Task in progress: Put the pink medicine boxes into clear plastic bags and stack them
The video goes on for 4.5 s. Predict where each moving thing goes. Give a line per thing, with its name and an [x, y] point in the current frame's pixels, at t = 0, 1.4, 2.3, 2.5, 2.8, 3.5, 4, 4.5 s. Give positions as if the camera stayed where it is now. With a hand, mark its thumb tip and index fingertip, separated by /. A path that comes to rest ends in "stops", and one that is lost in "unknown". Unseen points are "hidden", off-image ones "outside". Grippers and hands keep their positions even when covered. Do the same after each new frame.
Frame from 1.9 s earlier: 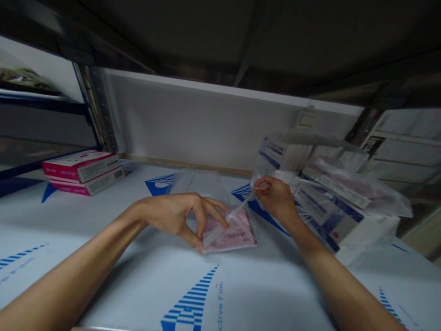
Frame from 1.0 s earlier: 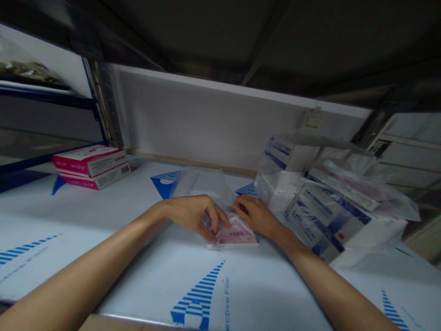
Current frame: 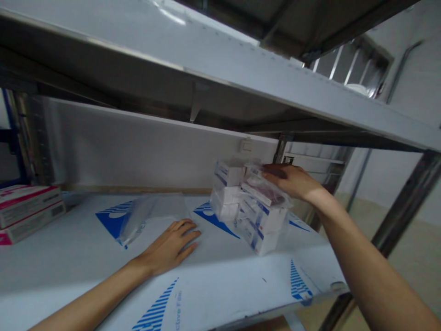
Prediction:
clear plastic bag: [157, 219] [164, 217] [165, 218] [166, 220] [170, 220] [173, 217] [175, 214] [179, 214]
left hand: [195, 244]/[201, 234] [158, 221]/[162, 216] [154, 217]/[169, 211] [156, 216]/[172, 208] [152, 215]/[162, 211] [154, 210]/[158, 208] [154, 213]/[156, 213] [150, 214]/[165, 200]
right hand: [261, 174]/[260, 170] [185, 223]/[182, 217] [194, 229]/[184, 228] [194, 225]/[186, 223] [201, 220]/[190, 218] [199, 218]/[190, 219] [196, 218]/[194, 218] [206, 216]/[196, 207]

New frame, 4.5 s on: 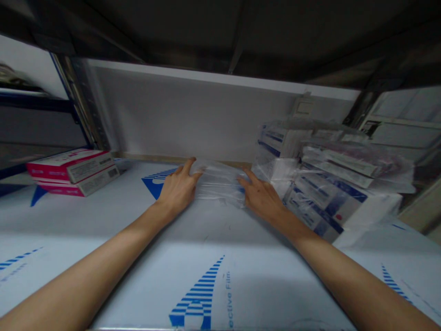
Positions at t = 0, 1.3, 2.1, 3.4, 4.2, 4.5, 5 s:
pink and white medicine box: [70, 165] [70, 165] [70, 165] [70, 165] [63, 164] [75, 165] [199, 177]
clear plastic bag: [219, 185] [221, 186] [228, 204] [232, 210] [225, 214] stops
left hand: [188, 183]/[202, 170] [197, 182]/[205, 171] [204, 217]/[211, 199] [216, 223]/[221, 202] [76, 175]/[73, 155] [77, 178]/[83, 161] [161, 212]/[170, 161]
right hand: [250, 191]/[237, 180] [254, 191]/[239, 176] [252, 216]/[244, 195] [240, 216]/[236, 201] [127, 187]/[123, 194] [141, 182]/[137, 184] [214, 188]/[203, 154]

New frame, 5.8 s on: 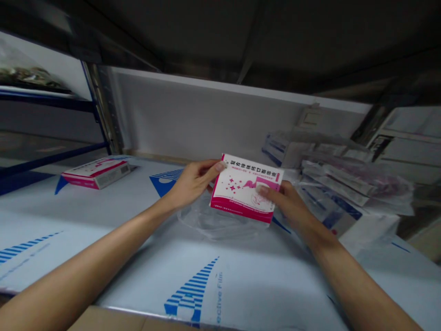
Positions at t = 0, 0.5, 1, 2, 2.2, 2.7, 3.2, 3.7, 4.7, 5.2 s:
pink and white medicine box: [247, 188] [245, 190] [235, 193] [231, 209] [232, 216] [231, 223] stops
clear plastic bag: [222, 219] [222, 219] [222, 219] [222, 219] [222, 219] [236, 212] [236, 204] [237, 210] stops
left hand: [227, 164]/[231, 162] [215, 212]/[225, 175] [219, 191]/[229, 166] [220, 197]/[226, 190] [218, 200]/[219, 196] [199, 230]/[194, 221] [207, 172]/[190, 179] [255, 198]/[251, 192] [246, 170]/[242, 175] [252, 182]/[242, 187]
right hand: [254, 189]/[248, 187] [246, 210]/[251, 183] [245, 200]/[245, 178] [239, 208]/[238, 192] [244, 205]/[243, 187] [265, 209]/[257, 192] [274, 176]/[282, 172] [243, 177]/[250, 173] [246, 183]/[253, 184] [247, 182]/[249, 178]

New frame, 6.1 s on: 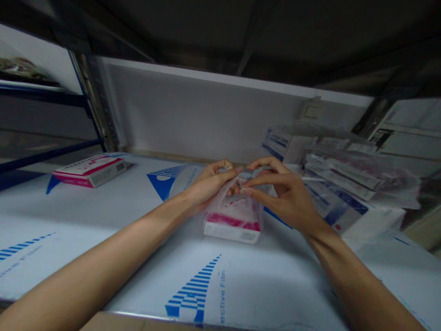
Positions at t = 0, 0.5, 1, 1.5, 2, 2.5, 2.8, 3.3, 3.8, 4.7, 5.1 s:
pink and white medicine box: [233, 220] [233, 220] [233, 220] [233, 220] [233, 220] [238, 218] [239, 229] [290, 242] [298, 230] [298, 226] [298, 226]
clear plastic bag: [234, 208] [237, 212] [239, 216] [241, 213] [242, 214] [237, 216] [239, 226] [289, 239] [297, 227] [298, 224] [298, 224]
clear plastic bag: [191, 181] [191, 181] [191, 181] [191, 181] [191, 181] [191, 181] [191, 181] [191, 181] [191, 181] [204, 190] [206, 196]
left hand: [248, 170]/[233, 174] [237, 188]/[239, 195] [243, 212]/[241, 219] [235, 216]/[230, 222] [233, 236]/[226, 238] [222, 175]/[224, 177] [228, 190]/[232, 190] [232, 195]/[236, 192] [225, 197]/[226, 194] [203, 193]/[207, 188] [203, 194]/[209, 189]
right hand: [245, 188]/[243, 186] [248, 180]/[246, 167] [244, 185]/[242, 167] [246, 186]/[248, 192] [247, 190]/[244, 194] [236, 223]/[226, 199] [239, 242]/[240, 207] [257, 247]/[247, 227] [267, 224]/[260, 215] [227, 200]/[217, 195] [238, 203]/[224, 198]

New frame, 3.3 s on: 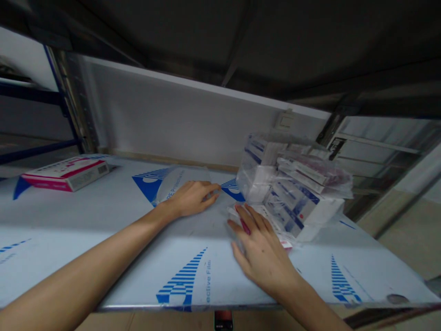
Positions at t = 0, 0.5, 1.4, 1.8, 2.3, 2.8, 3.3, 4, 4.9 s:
pink and white medicine box: [260, 226] [269, 219] [266, 214] stops
clear plastic bag: [260, 224] [269, 217] [266, 212] stops
clear plastic bag: [184, 185] [184, 185] [192, 189] [194, 194] [202, 198] [208, 188] [205, 191] stops
left hand: [217, 194]/[221, 192] [211, 197]/[212, 194] [190, 194]/[194, 189] [190, 195]/[196, 190] [191, 192]/[197, 189] [176, 192]/[194, 184] [189, 196]/[196, 184] [198, 194]/[193, 199] [179, 190]/[192, 186]
right hand: [238, 238]/[230, 222] [248, 219]/[242, 212] [213, 199]/[204, 195] [222, 202]/[210, 198] [230, 192]/[218, 189] [231, 194]/[222, 192] [230, 198]/[219, 198] [221, 200]/[218, 198] [230, 193]/[220, 185]

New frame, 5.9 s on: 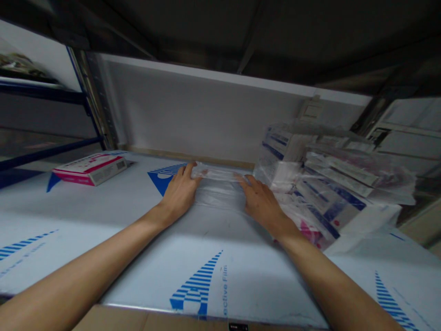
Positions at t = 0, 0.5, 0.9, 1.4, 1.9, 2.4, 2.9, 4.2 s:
pink and white medicine box: [90, 169] [90, 169] [90, 169] [90, 169] [90, 169] [90, 169] [94, 164] [236, 151]
clear plastic bag: [220, 187] [221, 191] [220, 195] [219, 211] stops
left hand: [191, 183]/[205, 174] [189, 184]/[207, 172] [204, 192]/[207, 183] [189, 224]/[203, 200] [196, 226]/[208, 202] [197, 211]/[209, 188] [93, 163]/[94, 156] [210, 177]/[208, 138]
right hand: [254, 198]/[236, 177] [252, 200]/[237, 180] [243, 206]/[236, 189] [248, 229]/[235, 203] [237, 223]/[230, 204] [229, 222]/[220, 201] [135, 190]/[129, 185] [246, 160]/[249, 147]

